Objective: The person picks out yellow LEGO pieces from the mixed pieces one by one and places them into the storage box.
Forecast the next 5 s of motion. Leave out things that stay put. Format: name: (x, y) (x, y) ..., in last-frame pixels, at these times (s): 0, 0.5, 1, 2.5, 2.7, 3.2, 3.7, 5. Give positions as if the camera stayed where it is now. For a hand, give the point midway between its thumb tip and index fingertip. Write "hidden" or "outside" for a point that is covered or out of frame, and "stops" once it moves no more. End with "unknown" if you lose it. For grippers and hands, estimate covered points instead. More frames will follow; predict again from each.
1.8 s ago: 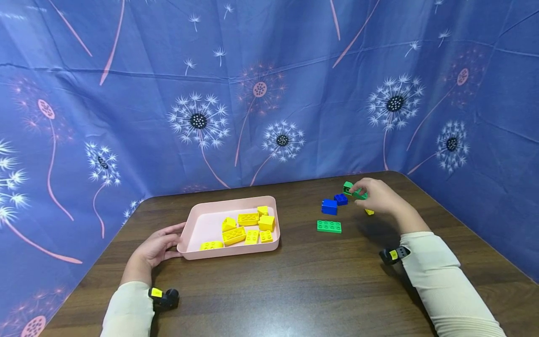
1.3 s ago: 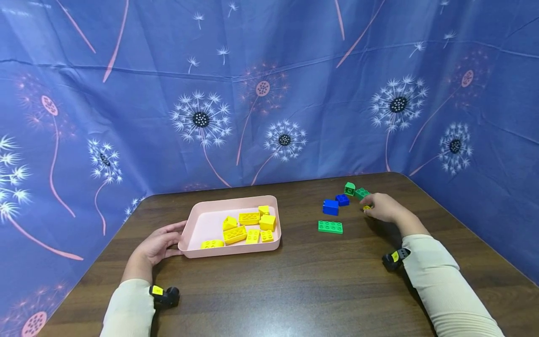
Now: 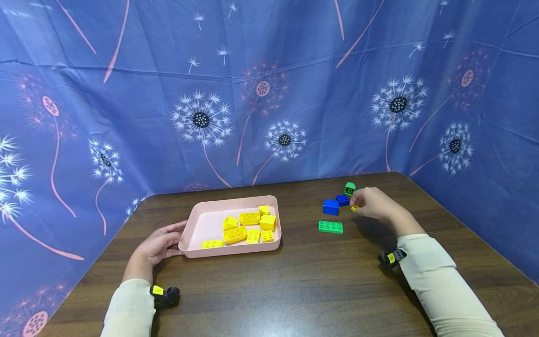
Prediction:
small yellow LEGO brick: (354, 208) (334, 206) (303, 201) (272, 200) (273, 202) (272, 208) stops
right hand: (361, 211) (342, 209) (308, 205) (273, 198) (275, 199) (276, 202) (278, 202) (335, 200)

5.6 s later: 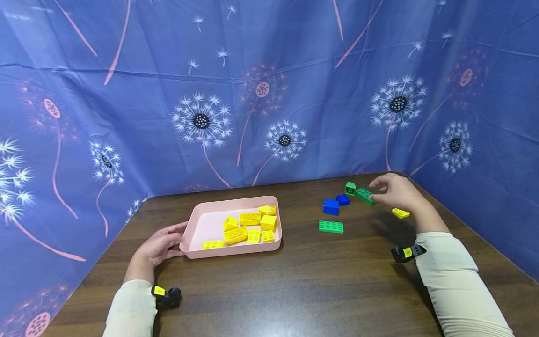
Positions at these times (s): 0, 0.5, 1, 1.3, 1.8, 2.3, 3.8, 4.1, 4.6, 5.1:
flat yellow LEGO piece: (400, 213) (400, 213) (394, 211) (392, 212) (386, 206) (375, 201) (290, 197) (273, 198) (242, 202) (216, 217)
right hand: (376, 194) (394, 201) (398, 213) (400, 216) (392, 210) (378, 206) (294, 203) (275, 205) (245, 210) (218, 223)

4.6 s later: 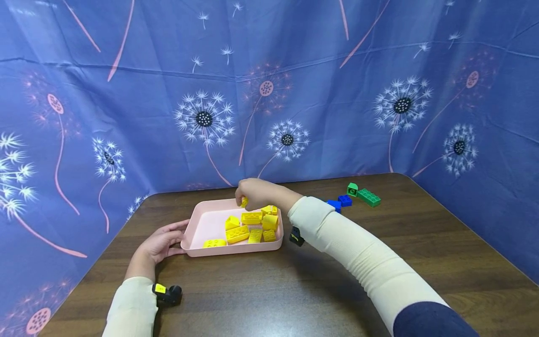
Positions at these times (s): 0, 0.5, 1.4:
flat yellow LEGO piece: (244, 201) (218, 216) (216, 225)
right hand: (247, 209) (220, 222) (218, 233)

